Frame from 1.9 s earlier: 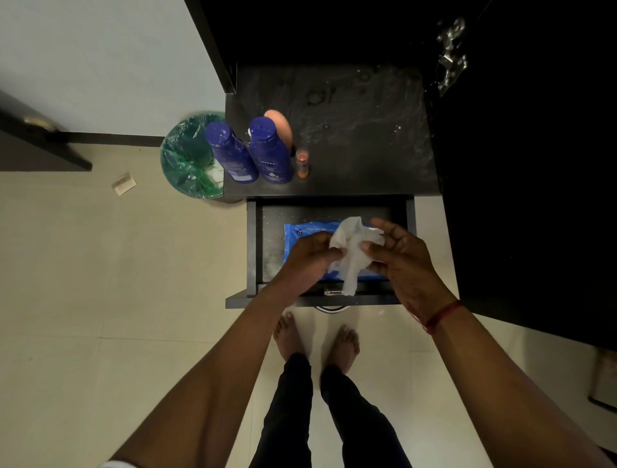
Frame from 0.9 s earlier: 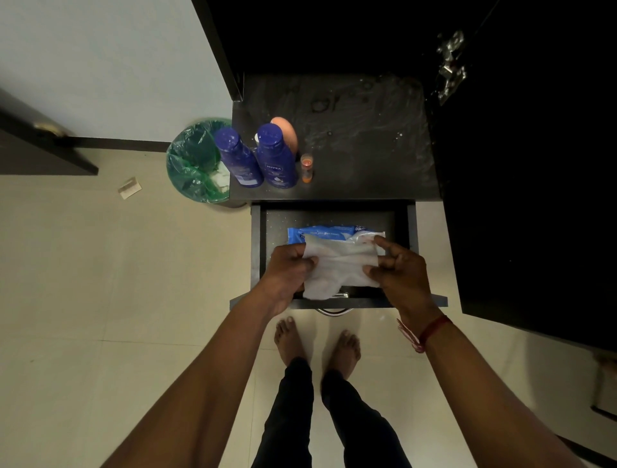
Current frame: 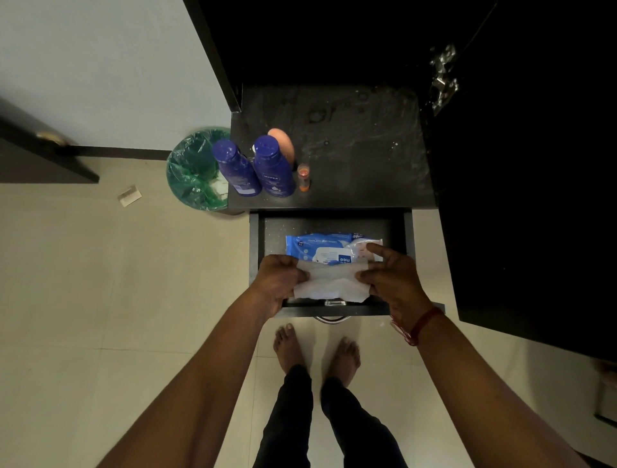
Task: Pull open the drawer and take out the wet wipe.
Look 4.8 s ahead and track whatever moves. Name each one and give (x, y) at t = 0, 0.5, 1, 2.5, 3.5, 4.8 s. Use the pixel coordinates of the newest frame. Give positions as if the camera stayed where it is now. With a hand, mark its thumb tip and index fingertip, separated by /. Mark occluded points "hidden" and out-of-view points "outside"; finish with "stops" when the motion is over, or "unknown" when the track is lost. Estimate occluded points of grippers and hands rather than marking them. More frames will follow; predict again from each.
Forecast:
white wet wipe: (333, 282) (337, 272) (333, 262) (368, 298) (360, 250) (378, 161)
black drawer with metal handle: (332, 265) (332, 265) (332, 265) (333, 258) (332, 222) (327, 188)
left hand: (307, 275)/(311, 265) (293, 272)/(311, 272) (305, 256)/(315, 247) (321, 363)/(300, 315) (302, 281)/(300, 242) (320, 217)/(319, 135)
right hand: (354, 274)/(363, 245) (377, 270)/(371, 248) (370, 253)/(360, 243) (369, 320)/(370, 300) (357, 259)/(358, 248) (403, 150)/(400, 137)

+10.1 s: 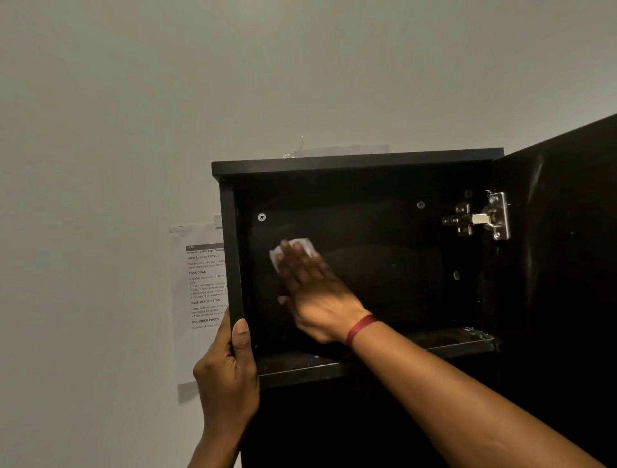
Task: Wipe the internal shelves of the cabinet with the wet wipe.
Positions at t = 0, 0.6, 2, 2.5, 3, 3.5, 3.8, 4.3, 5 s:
white wet wipe: (291, 253) (395, 248) (284, 317) (408, 308) (300, 307) (372, 290) (415, 280) (439, 288) (419, 290)
left hand: (234, 323)/(244, 325) (239, 327)/(237, 311) (238, 322)/(241, 316) (241, 322)/(242, 327) (236, 321)/(243, 323) (237, 323)/(241, 334) (236, 322)/(243, 331) (239, 322)/(244, 330) (238, 324)/(242, 335)
right hand: (283, 296)/(282, 251) (347, 268)/(385, 238) (249, 327)/(258, 328) (378, 317)/(398, 312) (265, 296)/(274, 315) (383, 265)/(369, 289) (383, 250)/(410, 266) (409, 236)/(433, 265) (372, 263)/(418, 279)

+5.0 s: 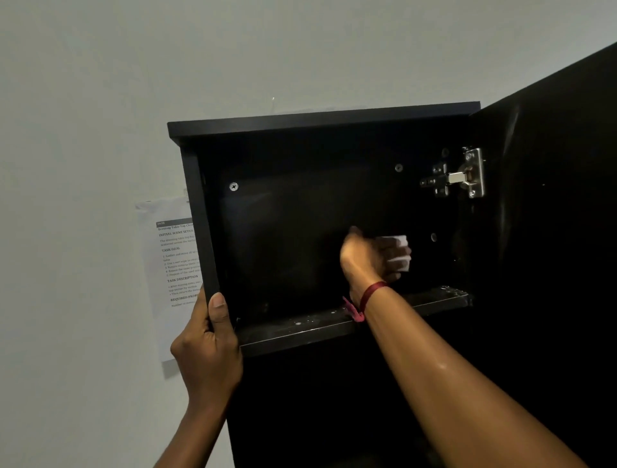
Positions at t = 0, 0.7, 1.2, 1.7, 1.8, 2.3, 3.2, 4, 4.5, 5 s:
white wet wipe: (398, 253) (374, 255) (259, 198) (214, 173) (215, 170) (232, 309) (228, 236) (268, 329) (241, 328) (285, 321)
left hand: (212, 295)/(221, 308) (216, 297)/(217, 290) (212, 300)/(216, 286) (211, 294)/(223, 292) (211, 292)/(228, 303) (212, 295)/(232, 317) (215, 305)/(231, 308) (212, 305)/(231, 328) (213, 303)/(222, 316) (216, 306)/(220, 296)
right hand: (351, 229)/(398, 243) (328, 279)/(357, 257) (267, 243)/(246, 201) (214, 179)/(200, 186) (206, 173)/(186, 195) (231, 243)/(202, 284) (201, 222)/(189, 232) (270, 351)/(264, 302) (228, 369)/(234, 321) (253, 382)/(272, 335)

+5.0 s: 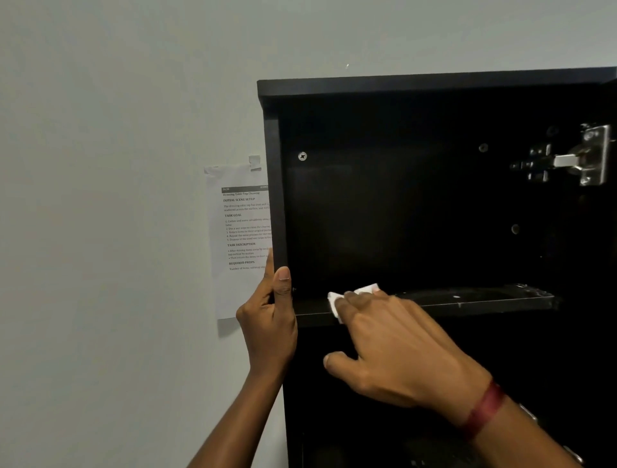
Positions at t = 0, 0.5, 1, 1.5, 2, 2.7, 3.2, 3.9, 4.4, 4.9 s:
white wet wipe: (351, 297) (398, 294) (440, 291) (473, 286) (493, 279) (514, 272) (532, 219) (499, 206) (493, 235) (496, 201)
left hand: (283, 273)/(282, 265) (298, 275)/(275, 253) (300, 278)/(282, 257) (300, 280)/(279, 258) (300, 283)/(280, 259) (299, 286)/(278, 258) (301, 291)/(279, 263) (303, 296)/(282, 265) (302, 292)/(279, 262) (302, 298)/(277, 264)
right hand: (319, 351)/(333, 309) (337, 342)/(366, 309) (382, 322)/(411, 320) (417, 295)/(465, 333) (442, 261)/(484, 310) (460, 287)/(497, 282) (537, 266)/(532, 222) (524, 243)/(514, 212) (506, 246)/(501, 238) (520, 242)/(499, 217)

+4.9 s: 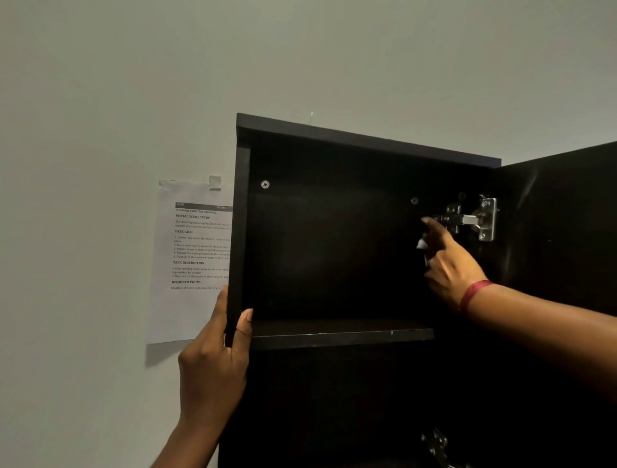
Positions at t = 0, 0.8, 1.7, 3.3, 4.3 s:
white wet wipe: (422, 246) hidden (444, 323) (382, 174) (319, 158)
left hand: (252, 321)/(230, 285) (252, 316)/(231, 287) (232, 334)/(220, 301) (250, 326)/(219, 294) (246, 323)/(223, 290)
right hand: (439, 282)/(424, 260) (434, 219)/(436, 203) (445, 334)/(446, 329) (446, 143)/(377, 153) (378, 116)/(354, 123)

